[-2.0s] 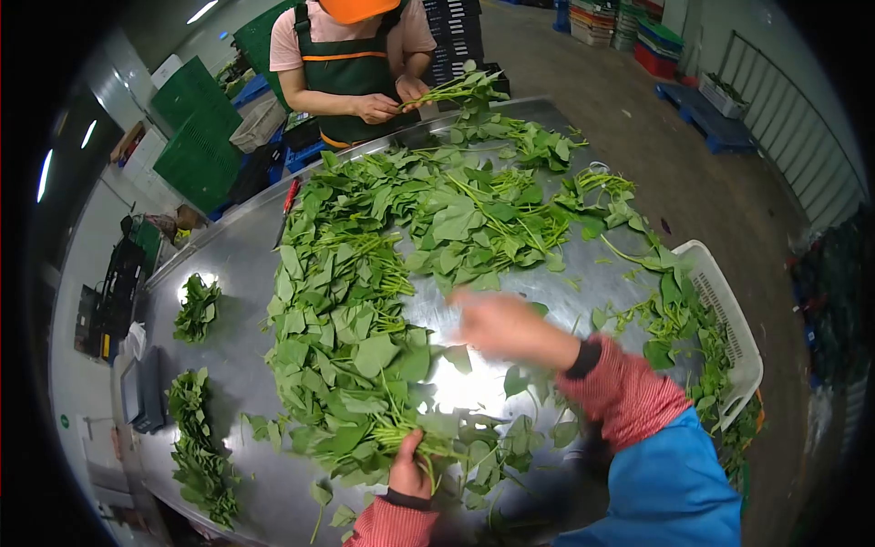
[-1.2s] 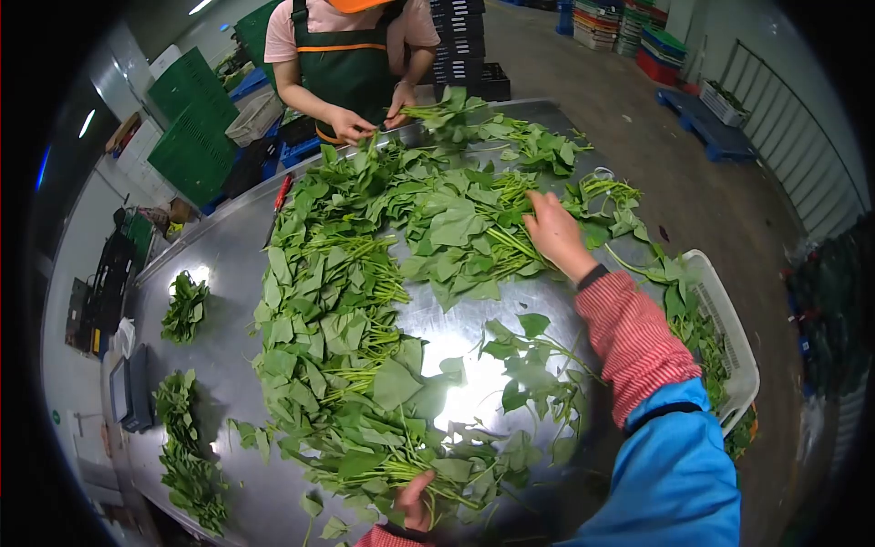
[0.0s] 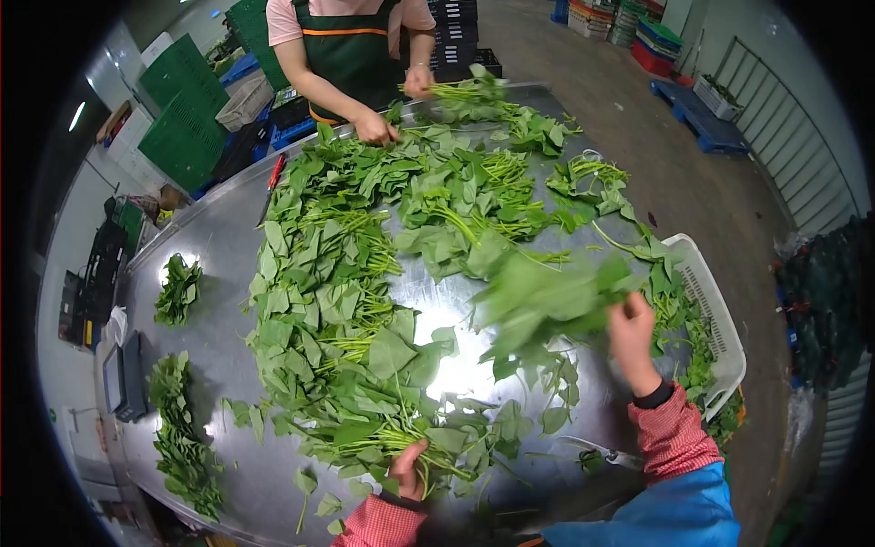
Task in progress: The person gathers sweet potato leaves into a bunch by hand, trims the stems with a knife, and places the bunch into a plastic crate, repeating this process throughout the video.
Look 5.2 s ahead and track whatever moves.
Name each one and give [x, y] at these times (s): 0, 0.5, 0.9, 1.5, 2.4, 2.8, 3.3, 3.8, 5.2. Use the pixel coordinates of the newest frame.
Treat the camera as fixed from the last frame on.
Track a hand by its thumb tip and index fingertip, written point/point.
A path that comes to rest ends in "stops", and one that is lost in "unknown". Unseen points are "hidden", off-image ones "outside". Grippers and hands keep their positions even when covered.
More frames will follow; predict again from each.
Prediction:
small clump of sweet potato leaves: [554, 294] [647, 230] stops
handful of sweet potato leaves: [472, 239] [472, 239] [417, 330] [552, 241] [595, 257] [536, 377] stops
thick bundle of long-stemmed leaves: [468, 185] [468, 185] [468, 185] [468, 185] [468, 185] [468, 185] [468, 185] [489, 204] [503, 216]
right hand: [607, 299]/[614, 303] [536, 245]/[547, 223] [502, 316]/[506, 310] [572, 255]/[557, 264] [608, 283]/[595, 324] [581, 335]/[577, 309] [509, 212]/[508, 189] [551, 231]/[537, 242] [551, 274]/[544, 276]

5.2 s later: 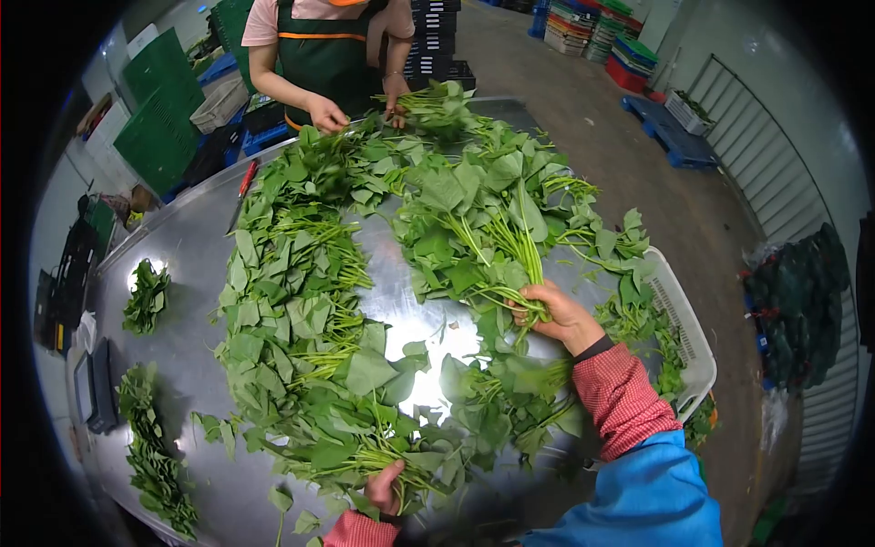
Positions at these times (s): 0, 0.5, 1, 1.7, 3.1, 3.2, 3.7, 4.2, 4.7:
large bunch of sweet potato leaves: [355, 449] [362, 444] [376, 442] [407, 449] [365, 445] [373, 441] [380, 475] [396, 493] [456, 529]
thick bundle of long-stemmed leaves: [485, 232] [485, 256] [484, 338] [759, 356] hidden hidden [682, 434] stops
handful of loose leaves: hidden hidden hidden hidden [603, 306] [672, 321] [657, 365] stops
leafy sweet potato sprig: hidden hidden hidden hidden hidden [593, 392] [585, 389] [555, 426] hidden
left hand: [396, 464]/[402, 457] [398, 460]/[402, 453] [391, 464]/[399, 459] [396, 457]/[413, 455] [397, 463]/[405, 456] [397, 461]/[406, 453] [402, 501]/[411, 497] [404, 519]/[415, 513] [474, 542]/[494, 531]
right hand: [524, 289]/[517, 290] [545, 323]/[538, 308] [562, 375]/[559, 350] [752, 439]/[766, 438] [670, 342]/[670, 335] [723, 370]/[728, 358] [623, 398]/[623, 389] [601, 436]/[605, 431] [670, 477]/[678, 472]

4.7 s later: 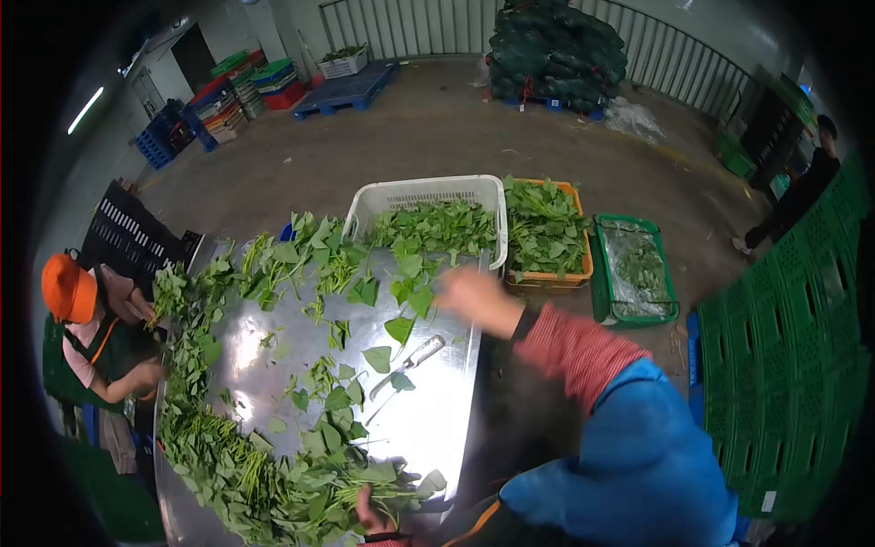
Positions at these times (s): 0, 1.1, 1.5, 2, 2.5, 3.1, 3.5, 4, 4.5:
large bunch of sweet potato leaves: [342, 485] [308, 453] [384, 478] [346, 494] [343, 503] [352, 512] [344, 523] [253, 480] [265, 475]
knife with silver handle: [407, 364] [407, 364] [407, 364] [404, 366] [395, 380] [360, 478] [371, 426] [377, 351] [402, 359]
left hand: [363, 484]/[385, 466] [362, 500]/[347, 482] [379, 486]/[367, 456] [334, 477]/[330, 467] [348, 484]/[347, 476] [351, 489]/[348, 482] [340, 493]/[328, 484] [306, 488]/[286, 465] [381, 527]/[379, 534]
right hand: [441, 304]/[452, 291] [386, 458]/[382, 461] [382, 492]/[384, 494] [414, 374]/[412, 364] [392, 387]/[388, 385] [360, 479]/[356, 476] [372, 430]/[374, 427] [386, 363]/[374, 350] [337, 429]/[344, 422]

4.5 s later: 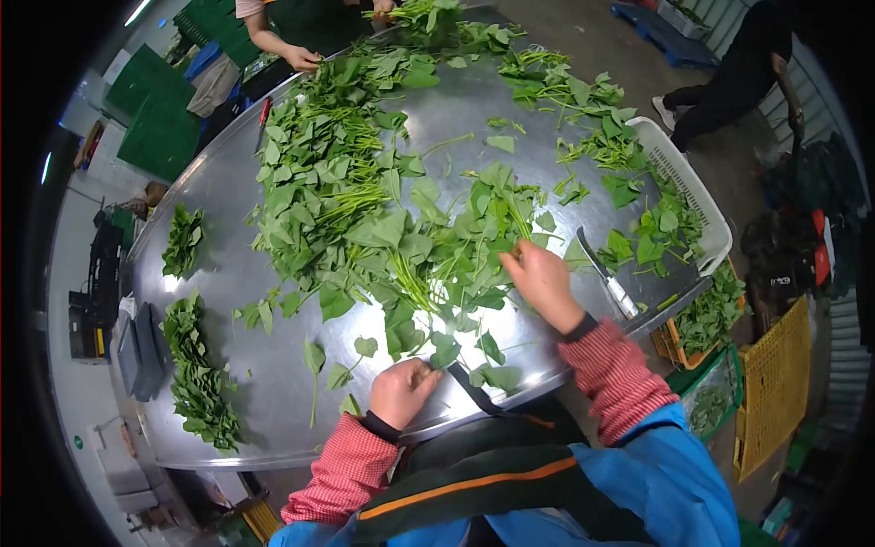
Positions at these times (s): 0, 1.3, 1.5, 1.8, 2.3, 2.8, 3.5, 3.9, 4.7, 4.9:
small bunch of sweet potato shoots: hidden [402, 267] [423, 280] [416, 269] [398, 271] [300, 320] [370, 302] [336, 317] [375, 305] [346, 306]
left hand: [437, 376]/[424, 378] [423, 283]/[430, 283] [445, 301]/[450, 304] [450, 281]/[460, 276] [435, 288]/[442, 285] [324, 333]/[326, 331] [392, 303]/[401, 300] [354, 318]/[367, 320] [412, 314]/[403, 316] [378, 310]/[368, 316]
right hand: [509, 260]/[520, 261] [523, 349]/[528, 344] [524, 239]/[533, 241] [510, 258]/[519, 256] [532, 291]/[545, 289] [435, 305]/[449, 299] [444, 306]/[445, 306] [443, 305]/[457, 295] [444, 322]/[448, 319] [477, 285]/[480, 282]

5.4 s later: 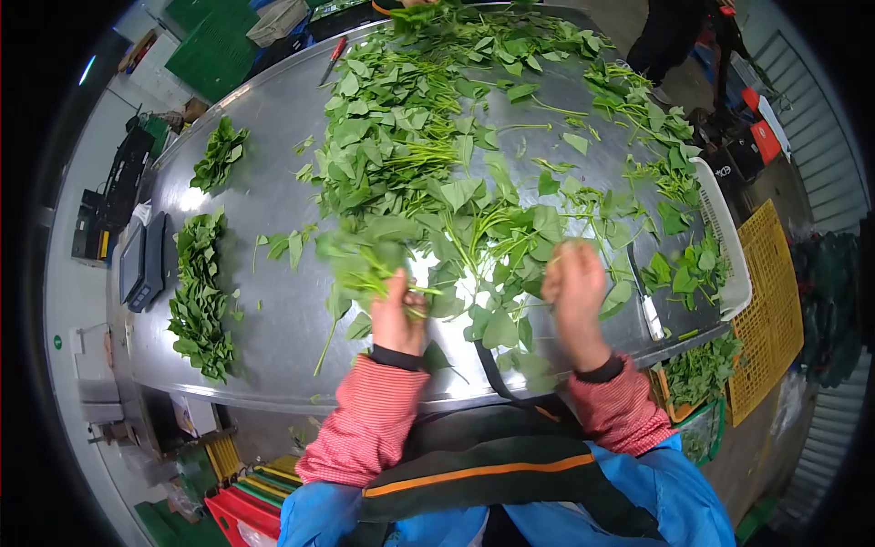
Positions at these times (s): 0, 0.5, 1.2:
left hand: [399, 275]/[400, 280] [369, 281]/[372, 304] [408, 279]/[412, 283]
right hand: [543, 254]/[540, 256] [493, 252]/[502, 251] [466, 315]/[474, 300]

